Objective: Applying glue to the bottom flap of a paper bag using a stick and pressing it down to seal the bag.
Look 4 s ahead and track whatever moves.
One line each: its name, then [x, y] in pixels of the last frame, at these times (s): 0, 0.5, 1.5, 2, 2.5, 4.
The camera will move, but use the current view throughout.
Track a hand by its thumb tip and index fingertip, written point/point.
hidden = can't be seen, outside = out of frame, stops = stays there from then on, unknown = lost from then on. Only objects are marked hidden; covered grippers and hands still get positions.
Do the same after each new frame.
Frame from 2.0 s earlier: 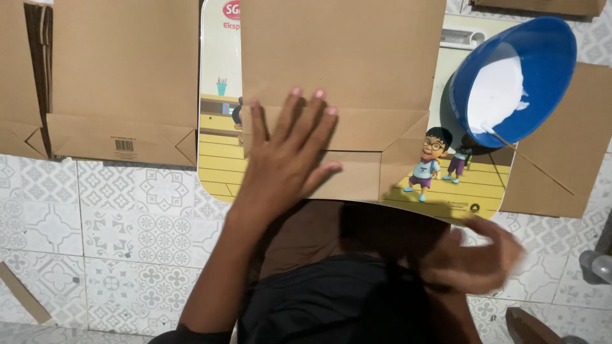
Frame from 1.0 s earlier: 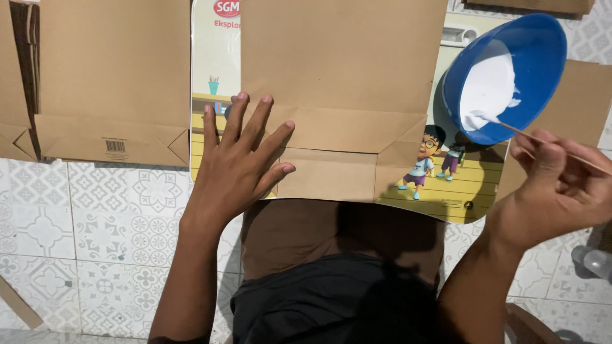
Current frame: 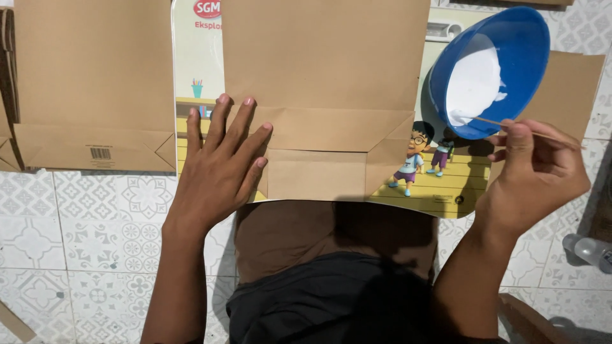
thin wooden glue stick: [516, 129] [541, 134] [524, 147] [364, 196] [353, 200] [346, 201]
right hand: [516, 118]/[525, 126] [550, 124]/[549, 132] [540, 159]/[533, 161] [357, 194]/[362, 194] [339, 196]/[337, 199] [329, 199]/[327, 201]

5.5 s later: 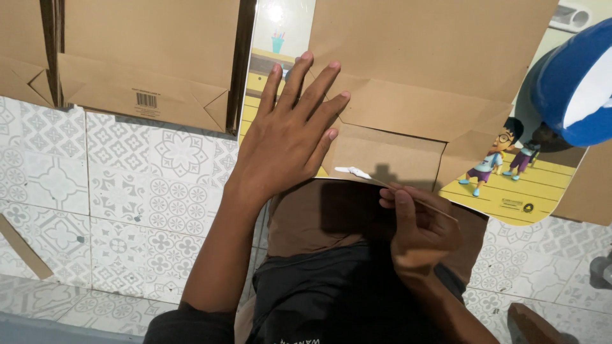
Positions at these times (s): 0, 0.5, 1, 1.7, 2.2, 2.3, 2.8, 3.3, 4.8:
thin wooden glue stick: [404, 194] [417, 199] [429, 204] [421, 205] [433, 204] [425, 199] [428, 200] [499, 217] outside
right hand: [406, 188]/[402, 189] [417, 191]/[415, 193] [426, 195]/[425, 197] [420, 198]/[414, 199] [431, 194]/[425, 198] [427, 190]/[421, 194] [429, 192]/[425, 195] [513, 214]/[503, 217] outside

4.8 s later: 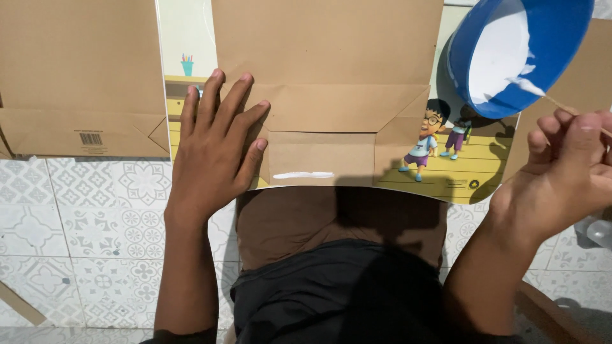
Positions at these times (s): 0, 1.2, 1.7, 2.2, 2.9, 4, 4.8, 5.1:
thin wooden glue stick: [566, 108] [394, 195] [396, 199] [401, 202] [399, 207] [382, 225] [389, 218] [381, 219]
right hand: [592, 118]/[591, 125] [395, 190]/[396, 192] [398, 194]/[401, 196] [397, 196]/[400, 197] [394, 199]/[396, 201] [373, 215]/[381, 218] [381, 211]/[388, 212] [372, 213]/[382, 214]

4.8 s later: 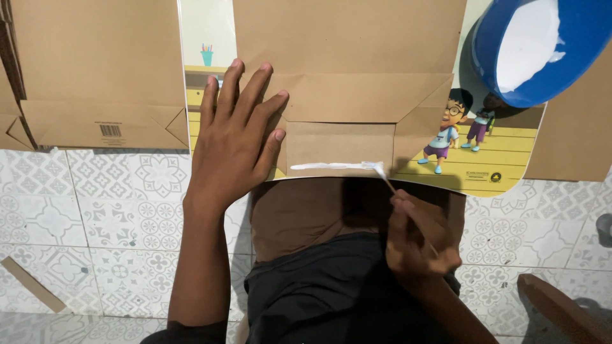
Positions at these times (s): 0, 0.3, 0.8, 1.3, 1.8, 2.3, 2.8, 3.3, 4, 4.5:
thin wooden glue stick: [407, 210] [399, 211] [369, 205] [344, 192] [373, 191] [364, 193] [395, 201] [431, 206] [578, 116] [584, 110]
left hand: [279, 126]/[283, 99] [280, 126]/[284, 99] [279, 127]/[285, 97] [276, 126]/[282, 98] [276, 127]/[282, 97] [277, 129]/[283, 98] [278, 127]/[284, 98] [276, 125]/[281, 97] [293, 124]/[290, 77] [405, 174]/[413, 97]
right hand: [399, 203]/[406, 203] [390, 205]/[401, 206] [362, 200]/[365, 199] [338, 189]/[341, 185] [366, 187]/[368, 186] [356, 188]/[355, 187] [391, 194]/[392, 195] [425, 202]/[431, 209] [583, 110]/[587, 112] [585, 105]/[590, 105]

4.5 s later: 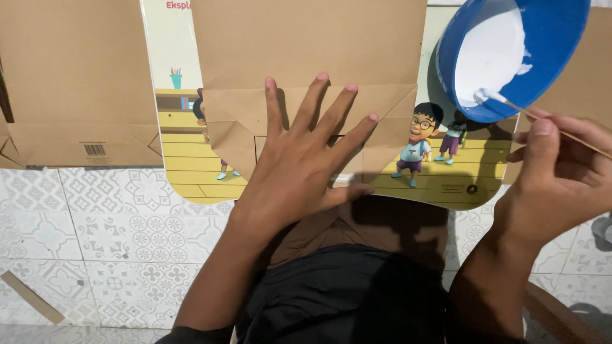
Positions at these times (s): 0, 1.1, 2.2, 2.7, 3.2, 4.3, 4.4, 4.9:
thin wooden glue stick: [548, 125] [452, 190] [431, 194] [435, 192] [431, 194] [441, 192] stops
left hand: [373, 191]/[376, 116] [370, 184]/[377, 110] stops
right hand: [549, 120]/[553, 121] [453, 181]/[458, 187] [424, 182]/[425, 185] [426, 182]/[430, 184] [421, 183]/[424, 187] [437, 181]/[442, 184] [439, 181]/[443, 183] [434, 183]/[438, 188]

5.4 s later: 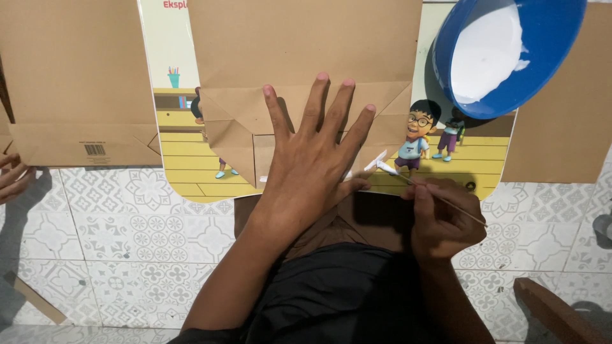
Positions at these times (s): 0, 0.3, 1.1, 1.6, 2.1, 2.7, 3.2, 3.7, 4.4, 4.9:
thin wooden glue stick: [431, 193] [433, 188] [435, 188] [434, 187] [555, 140] [540, 118] [547, 120] [577, 104] [365, 166] [311, 164]
brown paper bag with open bottom flap: [306, 85] [306, 85] [306, 85] [306, 85] [306, 85] [314, 82] [315, 82] [309, 85] [303, 80] [289, 76]
left hand: [371, 180]/[373, 108] [370, 179]/[372, 108] [369, 179]/[372, 108] [368, 180]/[371, 108] [368, 184]/[373, 111] [367, 189]/[376, 113] [369, 188]/[376, 113] [317, 171]/[302, 94] [230, 158]/[204, 115] [229, 158]/[203, 114]
right hand: [424, 183]/[427, 188] [427, 178]/[433, 182] [428, 178]/[434, 180] [429, 178]/[434, 180] [554, 136]/[551, 149] [522, 98]/[532, 106] [526, 99]/[539, 108] [591, 121]/[593, 119] [366, 162]/[376, 164] [308, 163]/[318, 160]

